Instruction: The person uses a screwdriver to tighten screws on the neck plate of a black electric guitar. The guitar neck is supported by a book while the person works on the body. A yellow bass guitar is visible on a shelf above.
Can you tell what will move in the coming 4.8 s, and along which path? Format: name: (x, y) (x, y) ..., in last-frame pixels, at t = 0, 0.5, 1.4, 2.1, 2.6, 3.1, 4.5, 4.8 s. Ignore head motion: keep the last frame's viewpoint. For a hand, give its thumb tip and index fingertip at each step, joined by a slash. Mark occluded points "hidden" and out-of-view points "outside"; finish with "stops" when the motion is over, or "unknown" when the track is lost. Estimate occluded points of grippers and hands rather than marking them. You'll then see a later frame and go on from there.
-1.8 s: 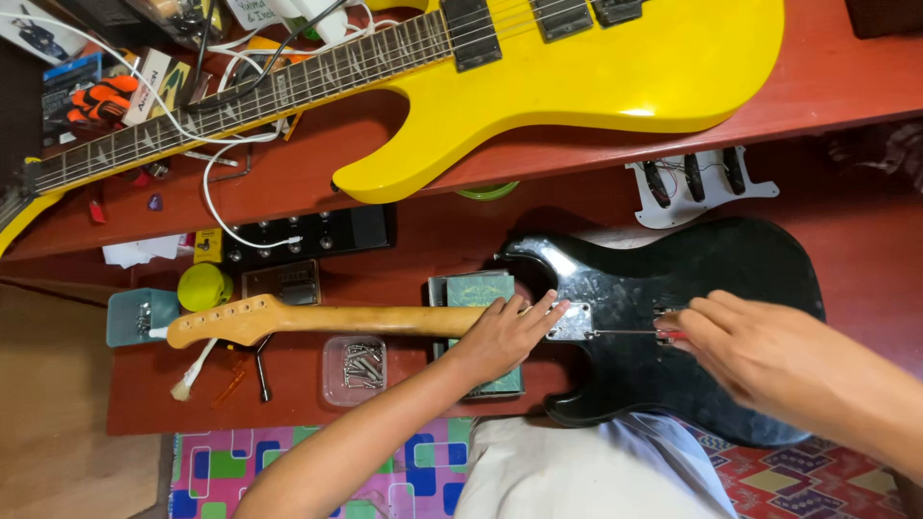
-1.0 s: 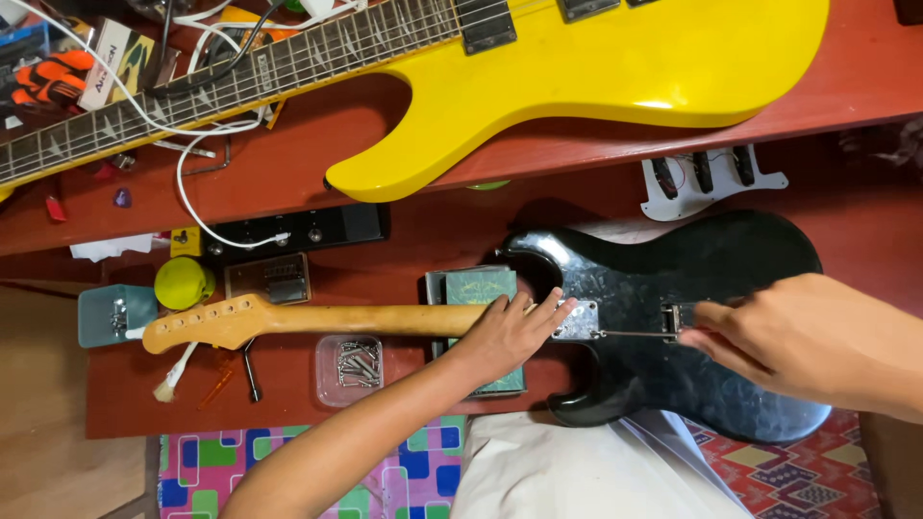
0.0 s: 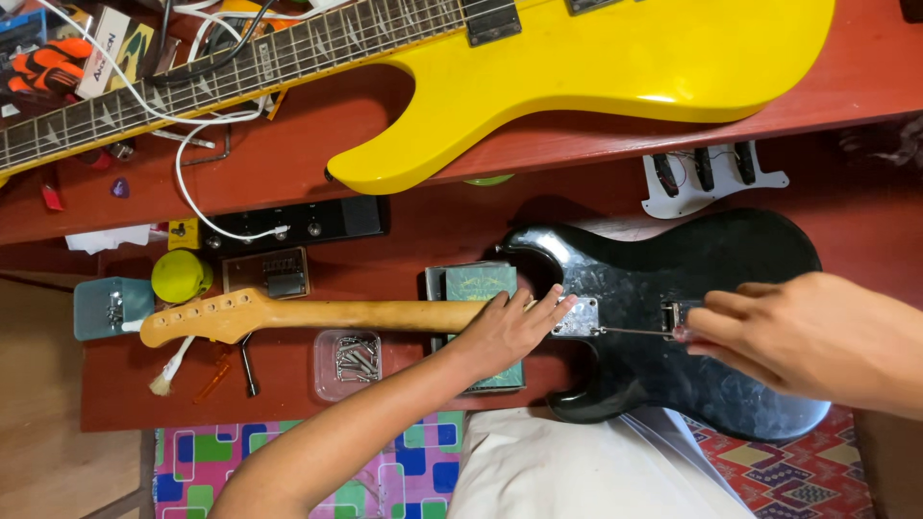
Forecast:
red-handled screwdriver: (669, 333) (661, 329) (660, 314) (674, 317) (659, 313) (665, 326) (663, 334) (660, 323)
right hand: (696, 357)/(709, 336) (684, 350)/(698, 329) (676, 322)/(706, 304) (716, 338)/(736, 311) (678, 318)/(692, 291) (694, 329)/(741, 326) (692, 356)/(718, 337) (684, 324)/(738, 315)

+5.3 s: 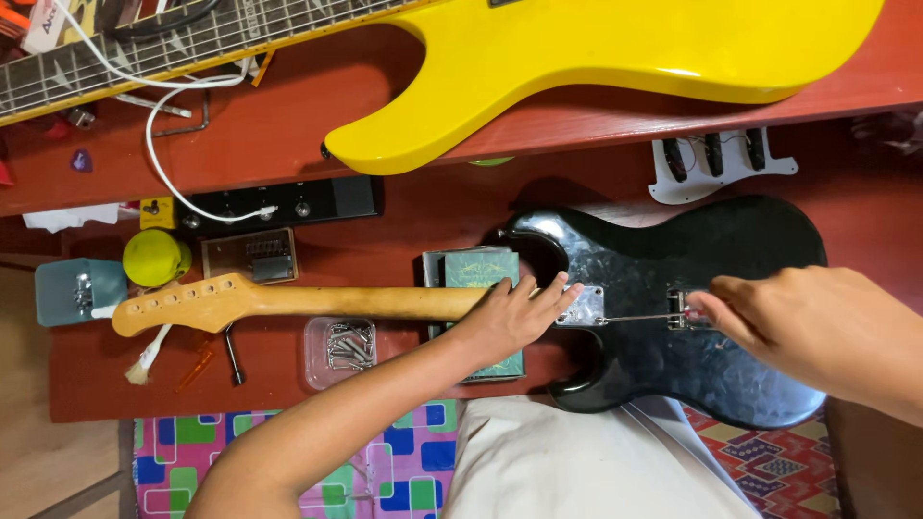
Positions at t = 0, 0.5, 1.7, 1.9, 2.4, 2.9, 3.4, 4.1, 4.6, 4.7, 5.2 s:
left hand: (531, 299)/(578, 287) (532, 301)/(579, 288) (534, 300)/(579, 285) (537, 303)/(581, 286) (535, 309)/(585, 287) (534, 316)/(584, 286) (532, 307)/(582, 287) (533, 303)/(581, 287) (561, 295)/(577, 288) (570, 291)/(576, 292) (574, 289)/(573, 293)
right hand: (698, 312)/(742, 324) (698, 334)/(749, 333) (682, 337)/(733, 318) (702, 339)/(727, 334) (696, 344)/(693, 323) (692, 339)/(714, 305) (691, 347)/(717, 311) (696, 359)/(715, 335) (694, 352)/(722, 337) (695, 352)/(724, 336) (680, 339)/(736, 335)

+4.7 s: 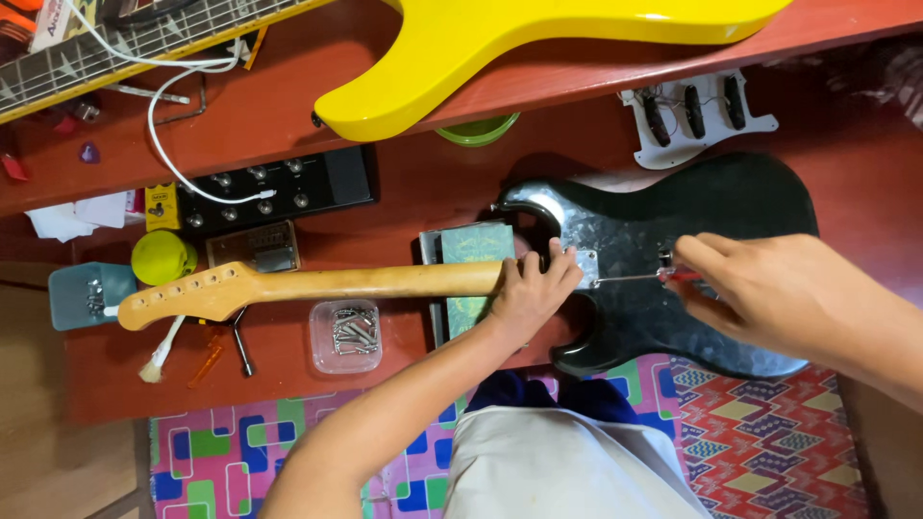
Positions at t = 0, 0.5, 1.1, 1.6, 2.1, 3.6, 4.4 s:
red-handled screwdriver: (656, 275) (652, 276) (650, 273) (654, 273) (655, 268) (625, 267) (659, 271)
right hand: (684, 297)/(709, 277) (667, 284)/(720, 274) (659, 273)/(708, 264) (674, 293)/(685, 264) (669, 277)/(694, 267) (661, 277)/(666, 273) (694, 300)/(690, 264)

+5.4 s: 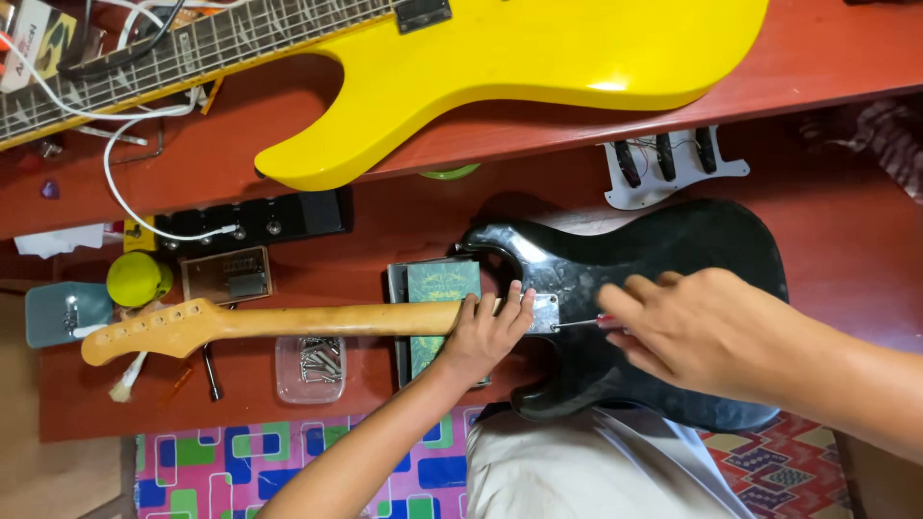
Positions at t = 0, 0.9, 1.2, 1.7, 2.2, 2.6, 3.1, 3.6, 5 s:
red-handled screwdriver: (597, 321) (592, 321) (574, 337) (593, 326) (600, 318) (632, 307) (552, 320) stops
left hand: (517, 303)/(530, 292) (510, 310)/(527, 294) (510, 311)/(528, 295) (509, 312)/(527, 297) (504, 312)/(528, 300) (506, 313)/(521, 295) (517, 348)/(503, 290) (516, 340)/(510, 290) (512, 340)/(511, 292)
right hand: (608, 341)/(631, 320) (575, 319)/(606, 328) (561, 343)/(583, 342) (588, 335)/(601, 334) (579, 307)/(586, 324) (606, 295)/(598, 307) (531, 337)/(534, 297) (533, 336)/(537, 296) (543, 338)/(535, 302)

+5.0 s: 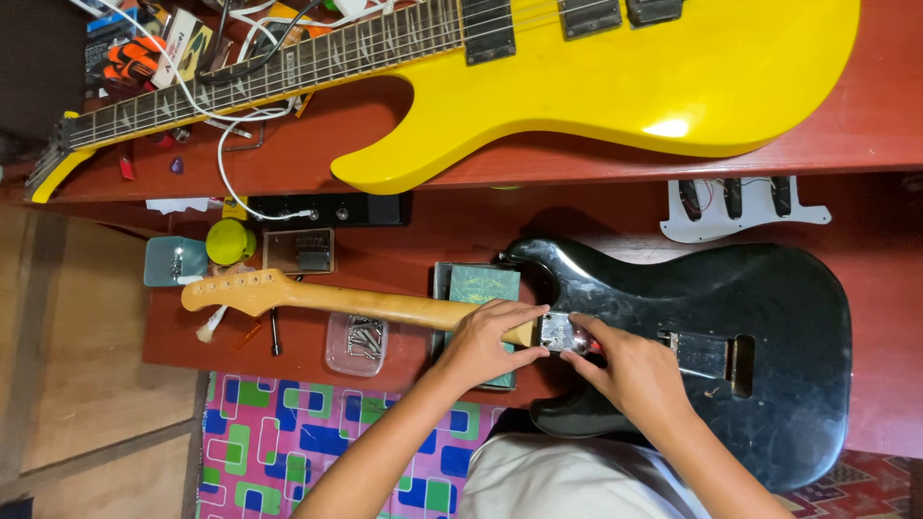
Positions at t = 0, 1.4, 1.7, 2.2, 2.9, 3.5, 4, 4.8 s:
red-handled screwdriver: (593, 346) (253, 403) (271, 410) (460, 335) (522, 332) (616, 358) (641, 317) (608, 321)
long silver screw: hidden hidden (341, 360) (555, 321) (552, 319) (548, 320) (562, 319) (557, 316)
left hand: (543, 355)/(550, 309) (231, 422)/(237, 427) (246, 426)/(257, 429) (440, 366)/(452, 372) (502, 366)/(518, 370) (572, 385)/(571, 384) (558, 324)/(562, 311) (552, 324)/(557, 308)
right hand: (575, 358)/(573, 321) (377, 345)/(386, 351) (353, 369)/(356, 356) (564, 328)/(564, 313) (564, 332)/(558, 321) (595, 354)/(573, 361) (631, 301)/(608, 326) (594, 317)/(592, 342)

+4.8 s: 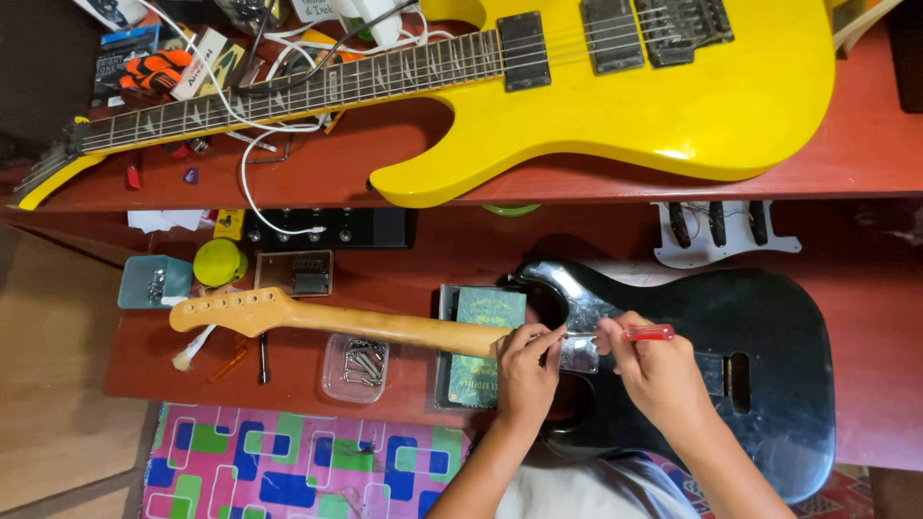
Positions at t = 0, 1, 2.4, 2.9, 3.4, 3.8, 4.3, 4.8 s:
red-handled screwdriver: (620, 333) (630, 308) (613, 327) (621, 317) (618, 314) (624, 318) stops
left hand: (559, 341)/(564, 324) (639, 315)/(645, 299) (563, 336)/(573, 326) (559, 339)/(575, 330) (586, 370)/(570, 330) (580, 372)/(568, 327) (563, 349)/(563, 323) (570, 355)/(559, 320)
right hand: (608, 328)/(603, 355) (613, 333)/(612, 279) (619, 341)/(624, 328) (611, 320)/(656, 326) (624, 323)/(617, 316) (624, 323)/(627, 317) (615, 334)/(625, 326) (609, 331)/(618, 324)

